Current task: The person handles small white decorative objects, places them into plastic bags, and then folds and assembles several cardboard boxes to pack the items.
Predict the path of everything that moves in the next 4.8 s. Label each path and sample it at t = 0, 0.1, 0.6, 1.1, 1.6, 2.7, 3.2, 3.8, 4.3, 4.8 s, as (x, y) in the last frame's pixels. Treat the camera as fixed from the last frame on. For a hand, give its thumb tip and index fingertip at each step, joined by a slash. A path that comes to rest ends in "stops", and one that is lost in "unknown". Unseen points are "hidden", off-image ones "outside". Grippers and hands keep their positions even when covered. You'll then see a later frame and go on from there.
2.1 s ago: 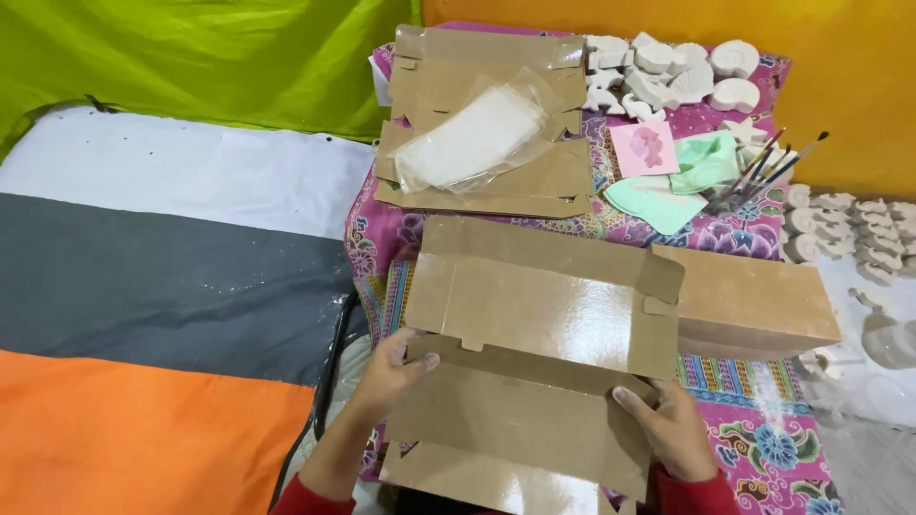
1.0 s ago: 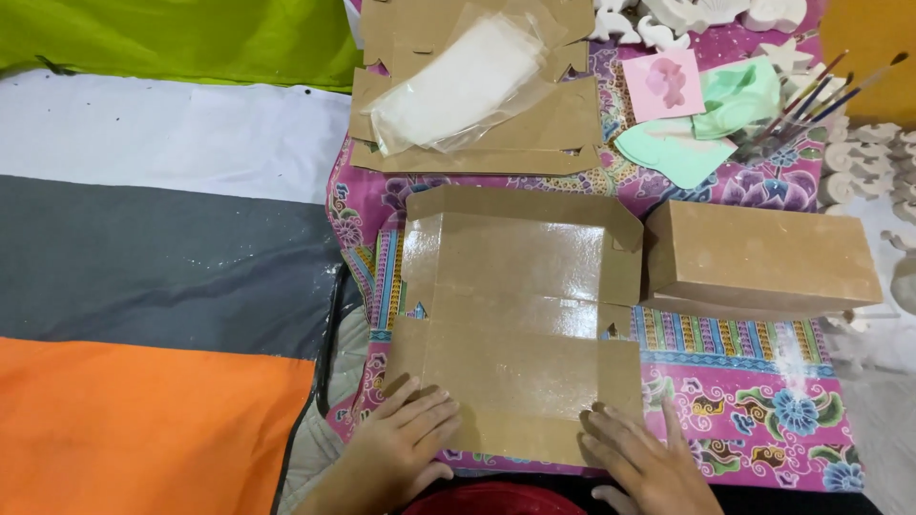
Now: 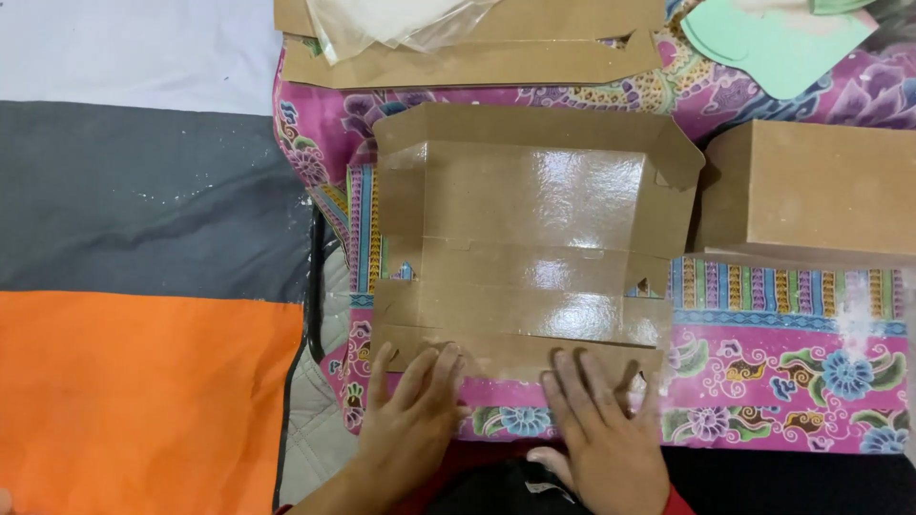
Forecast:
unfolded brown cardboard box blank: (530, 250) (527, 247) (534, 247) (531, 287) (521, 239) (526, 223) (517, 217) (516, 322) (501, 244) (502, 212)
left hand: (469, 405)/(462, 366) (459, 405)/(445, 359) (447, 390)/(435, 351) (422, 391)/(434, 383) (461, 335)/(479, 305) (497, 351)/(480, 264) (476, 340)/(449, 261) (346, 332)/(405, 290) (362, 275)/(387, 253) (504, 365)/(500, 292)
right hand: (520, 454)/(541, 370) (545, 458)/(565, 373) (580, 441)/(586, 376) (640, 429)/(617, 419) (641, 243)/(634, 209) (581, 365)/(609, 293) (531, 248)/(545, 159) (602, 424)/(587, 420) (575, 173)/(579, 160) (534, 138)/(541, 131)

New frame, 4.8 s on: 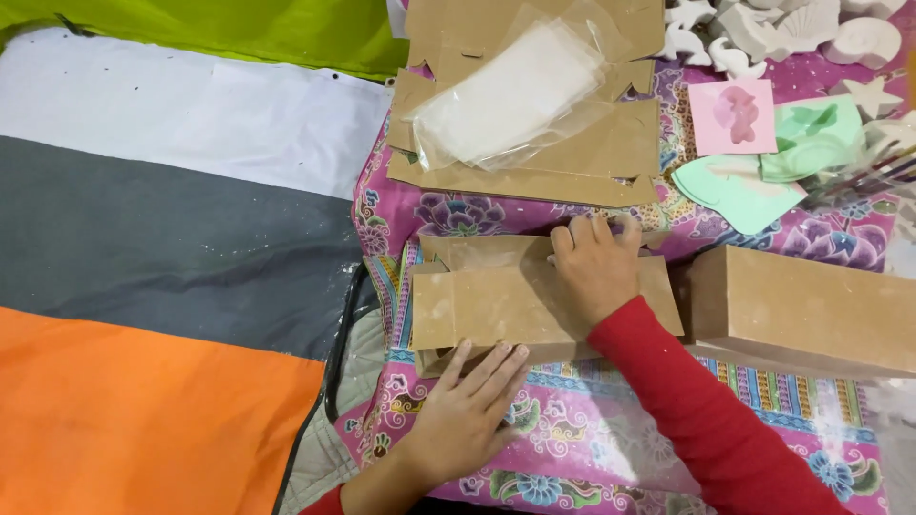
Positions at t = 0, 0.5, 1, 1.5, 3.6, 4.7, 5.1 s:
unfolded brown cardboard box blank: (532, 300) (536, 293) (535, 292) (536, 291) (553, 360) (533, 220) (534, 213)
left hand: (525, 433)/(527, 366) (518, 427)/(514, 352) (523, 422)/(520, 344) (511, 392)/(513, 355) (440, 328)/(484, 330) (463, 309)/(427, 274) (463, 308)/(432, 275)
right hand: (559, 247)/(566, 243) (500, 423)/(518, 351) (578, 413)/(608, 350) (593, 260)/(604, 223) (706, 413)/(678, 395) (470, 398)/(490, 324) (535, 387)/(553, 328)

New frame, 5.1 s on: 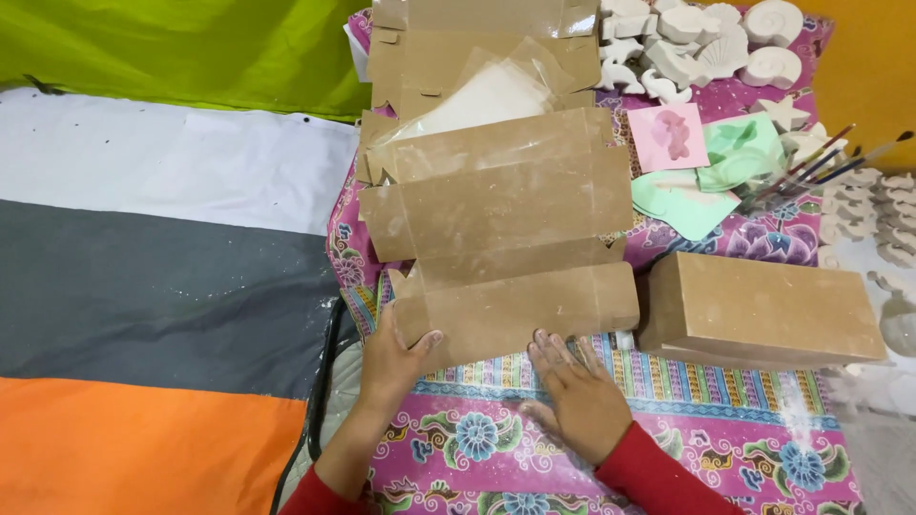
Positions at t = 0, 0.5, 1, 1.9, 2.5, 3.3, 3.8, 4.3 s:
unfolded brown cardboard box blank: (501, 236) (500, 244) (500, 252) (524, 391) (516, 389) (519, 387) (511, 385) (511, 392)
left hand: (440, 331)/(408, 301) (438, 333)/(417, 301) (435, 339)/(419, 307) (380, 346)/(395, 314) (426, 298)/(407, 277) (491, 346)/(456, 289) (447, 318)/(410, 273) (420, 286)/(386, 267)
right hand: (515, 405)/(528, 344) (555, 326)/(565, 280) (536, 157)/(532, 117) unknown

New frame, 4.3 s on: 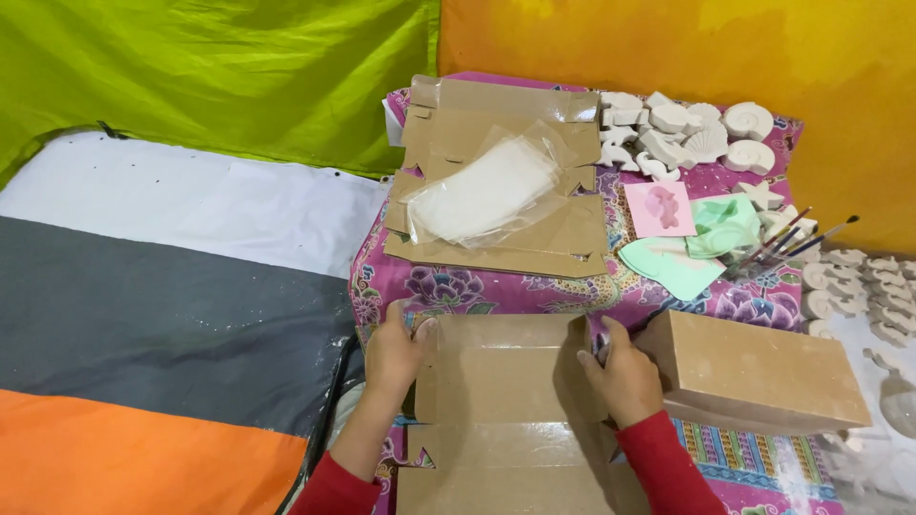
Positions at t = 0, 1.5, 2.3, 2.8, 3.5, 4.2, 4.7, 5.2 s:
left hand: (432, 325)/(402, 306) (499, 443)/(470, 375) (460, 411)/(443, 386) (444, 377)/(431, 346) (448, 373)/(417, 338) (448, 413)/(457, 388) (425, 441)/(408, 430) (468, 484)/(461, 455)
right hand: (583, 359)/(606, 322) (549, 434)/(565, 378) (583, 404)/(595, 372) (588, 388)/(609, 356) (583, 410)/(608, 365) (577, 432)/(566, 400) (636, 492)/(649, 453) (569, 509)/(566, 476)

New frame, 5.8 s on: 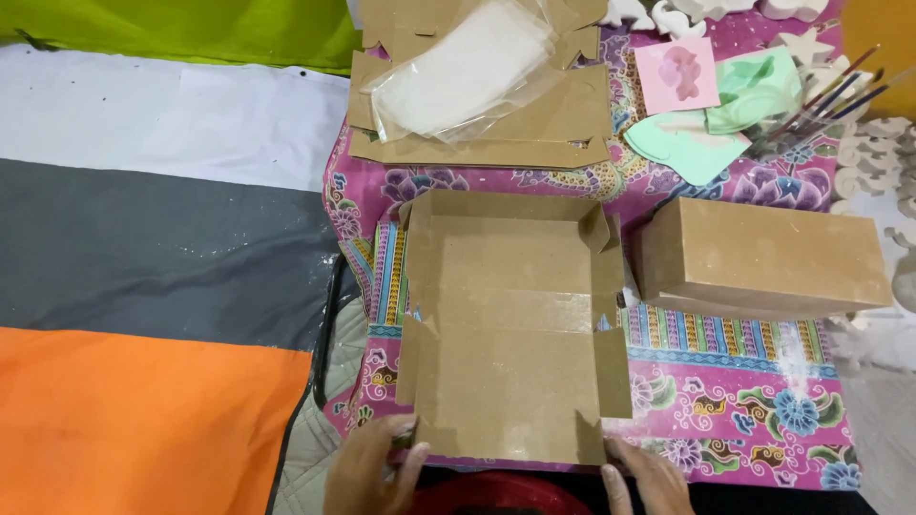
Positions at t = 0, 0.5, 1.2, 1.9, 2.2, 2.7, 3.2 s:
unfolded brown cardboard box blank: (512, 329) (511, 332) (508, 328) (502, 322) (503, 318) (496, 319) (496, 315)
left hand: (424, 447)/(411, 426) (450, 457)/(424, 415) (662, 374)/(619, 344) (587, 374)/(580, 343) (594, 382)/(587, 354) (581, 380)/(575, 355) (592, 380)/(582, 355)
right hand: (605, 473)/(616, 431) (575, 475)/(601, 436) (600, 459)/(616, 427) (596, 449)/(612, 419) (599, 426)/(605, 419) (583, 414)/(584, 403) (597, 409)/(600, 411)

